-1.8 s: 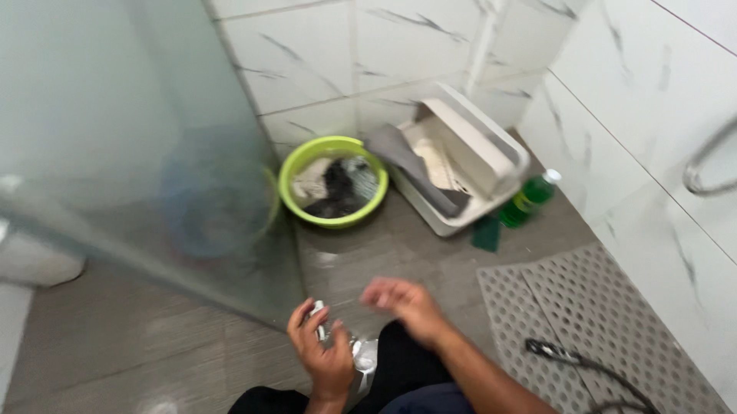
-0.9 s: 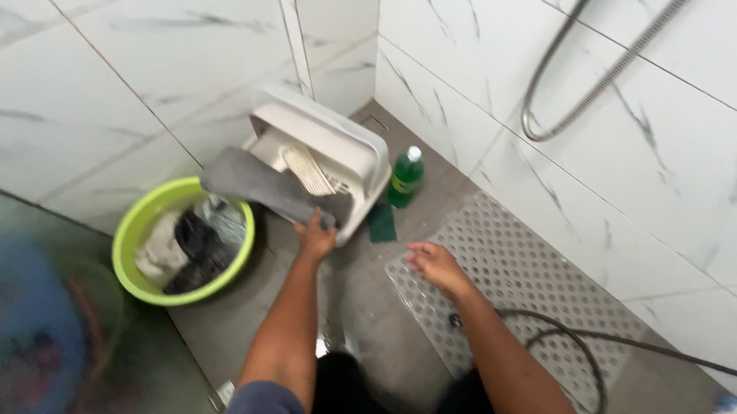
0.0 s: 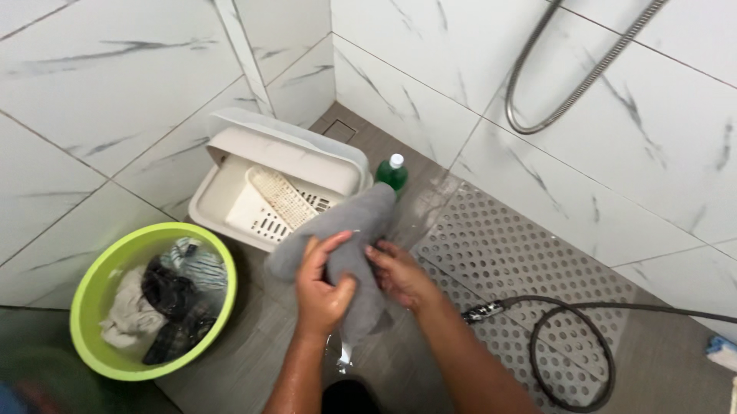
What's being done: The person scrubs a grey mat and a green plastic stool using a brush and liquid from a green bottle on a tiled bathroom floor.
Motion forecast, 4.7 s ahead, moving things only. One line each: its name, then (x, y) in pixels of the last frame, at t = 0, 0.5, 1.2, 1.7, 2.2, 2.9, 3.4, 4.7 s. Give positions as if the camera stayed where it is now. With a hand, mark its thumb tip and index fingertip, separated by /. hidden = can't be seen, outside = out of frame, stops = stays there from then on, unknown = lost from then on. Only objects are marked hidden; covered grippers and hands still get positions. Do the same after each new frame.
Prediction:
grey rectangular mat: (343, 251) (486, 229) (473, 320) (466, 313) (493, 309) (456, 294) (426, 293) (438, 296)
left hand: (348, 272)/(346, 234) (450, 258)/(430, 207) (429, 354)/(407, 331) (441, 360)/(425, 353) (463, 329)/(435, 322) (390, 304)/(356, 288) (356, 344)/(349, 330) (410, 388)/(410, 362)
right hand: (369, 246)/(366, 241) (551, 211)/(550, 167) (549, 360)/(541, 344) (538, 343)/(523, 322) (540, 346)/(522, 326) (559, 332)/(549, 326) (542, 332)/(540, 302) (519, 363)/(514, 336)

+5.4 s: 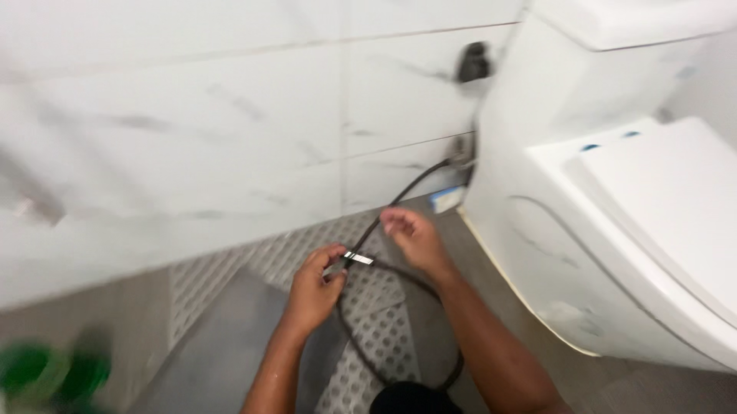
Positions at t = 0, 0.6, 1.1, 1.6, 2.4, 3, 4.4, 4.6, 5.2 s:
green mesh scrubber: hidden outside outside (509, 189) (244, 407) (257, 401) stops
black and chrome hose sprayer: (357, 258) (357, 258) (357, 258) (357, 258) (357, 258) (357, 258) (339, 385) outside outside
left hand: (342, 273)/(342, 250) (446, 187)/(454, 172) (432, 206)/(439, 191) (267, 341)/(264, 320) outside outside outside outside outside
right hand: (391, 226)/(387, 214) (683, 14)/outside (725, 15)/outside (518, 153)/(517, 150) outside/(268, 398) (318, 401)/(281, 388) (327, 388)/(350, 377) outside outside

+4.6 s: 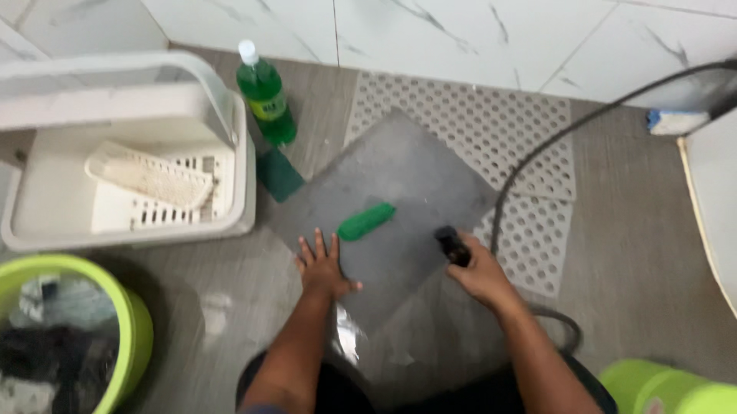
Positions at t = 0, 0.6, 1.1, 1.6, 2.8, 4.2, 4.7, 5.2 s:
black and chrome hose sprayer: (456, 250) (462, 324) (454, 297) (417, 207) (498, 268) (488, 167) (518, 145) (515, 208)
left hand: (360, 285)/(332, 233) (358, 301)/(345, 258) (361, 309)/(326, 250) (361, 310)/(318, 248) (379, 310)/(372, 262) (385, 327)/(370, 260) stops
right hand: (449, 265)/(453, 248) (470, 320)/(448, 292) (465, 295)/(450, 270) (426, 211)/(419, 193) (508, 271)/(498, 265) (496, 161)/(483, 165) (524, 144)/(507, 144) (530, 191)/(518, 207)

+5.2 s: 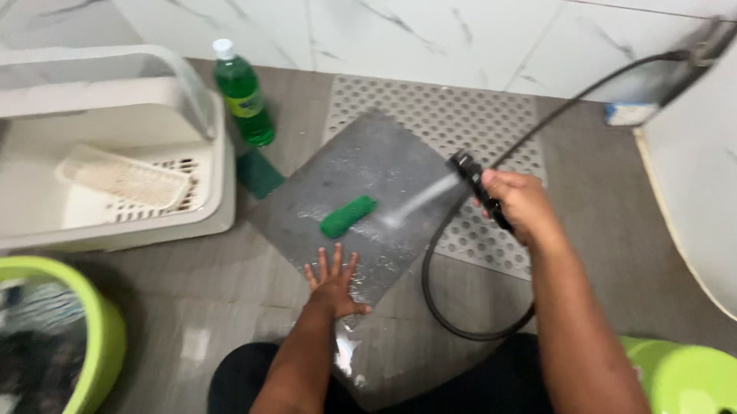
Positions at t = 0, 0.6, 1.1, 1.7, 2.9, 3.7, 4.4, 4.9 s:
grey rectangular mat: (359, 214) (359, 214) (359, 214) (359, 214) (359, 214) (359, 214) (361, 192) (362, 191)
black and chrome hose sprayer: (478, 184) (590, 200) (476, 246) (429, 145) (452, 212) (458, 196) (435, 166) (428, 173)
left hand: (368, 316)/(353, 253) (372, 314)/(356, 254) (360, 304)/(319, 248) (360, 304)/(317, 248) (363, 303)/(324, 249) (357, 302)/(332, 250) (333, 258)/(326, 217) (331, 220)/(318, 191)
right hand: (491, 170)/(482, 187) (601, 191)/(584, 203) (484, 242)/(477, 240) (433, 147)/(424, 162) (460, 217)/(456, 212) (468, 190)/(459, 182) (425, 186)/(438, 178) (421, 193)/(436, 180)

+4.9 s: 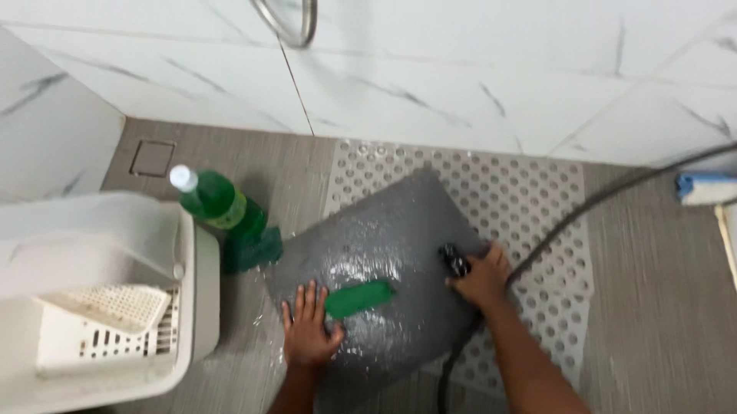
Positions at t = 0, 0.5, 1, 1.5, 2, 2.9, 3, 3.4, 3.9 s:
grey rectangular mat: (374, 282) (382, 284) (369, 296) (372, 292) (373, 302) (382, 344) stops
black and chrome hose sprayer: (456, 263) (459, 271) (442, 285) (446, 280) (449, 279) (464, 346) (464, 346) (464, 346) (457, 331)
left hand: (337, 322)/(322, 283) (342, 328)/(328, 291) (347, 326)/(329, 286) (348, 322)/(332, 284) (351, 332)/(331, 296) outside/(343, 362) outside/(343, 362) outside/(345, 364) outside/(338, 360)
right hand: (447, 279)/(466, 258) (451, 293)/(465, 272) (440, 304)/(460, 289) (445, 301)/(466, 281) (445, 298)/(466, 277) (554, 402)/(560, 404) outside outside (455, 382)/(465, 371)

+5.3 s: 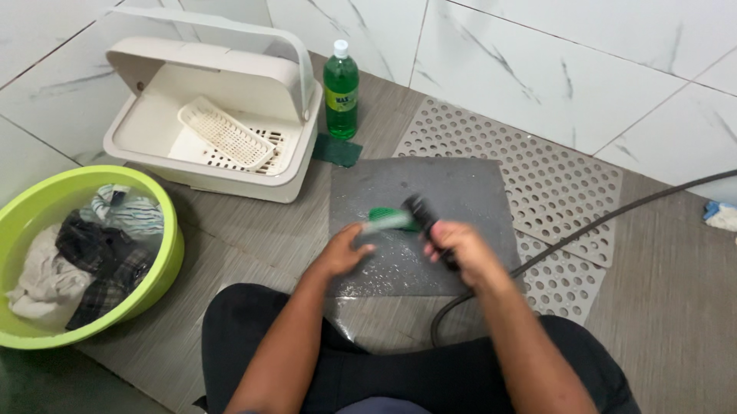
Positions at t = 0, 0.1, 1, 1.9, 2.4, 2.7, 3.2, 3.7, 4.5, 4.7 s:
black and chrome hose sprayer: (430, 228) (438, 206) (496, 184) (432, 207) (528, 194) (493, 213) (489, 183) (474, 187) (504, 189) (487, 187)
left hand: (370, 251)/(368, 224) (357, 252)/(351, 232) (366, 279)/(363, 240) (340, 255)/(329, 246) (350, 262)/(351, 229) (372, 287)/(368, 247) (374, 286)/(369, 245) (369, 281)/(372, 243) (385, 257)/(378, 203) (388, 254)/(395, 218)
right hand: (434, 227)/(426, 236) (443, 221)/(433, 225) (504, 189)/(494, 195) (434, 215)/(426, 221) (533, 199)/(544, 200) (506, 214)/(512, 236) (503, 184)/(500, 204) (486, 185)/(488, 202) (514, 188)/(507, 204) (497, 187)/(493, 201)

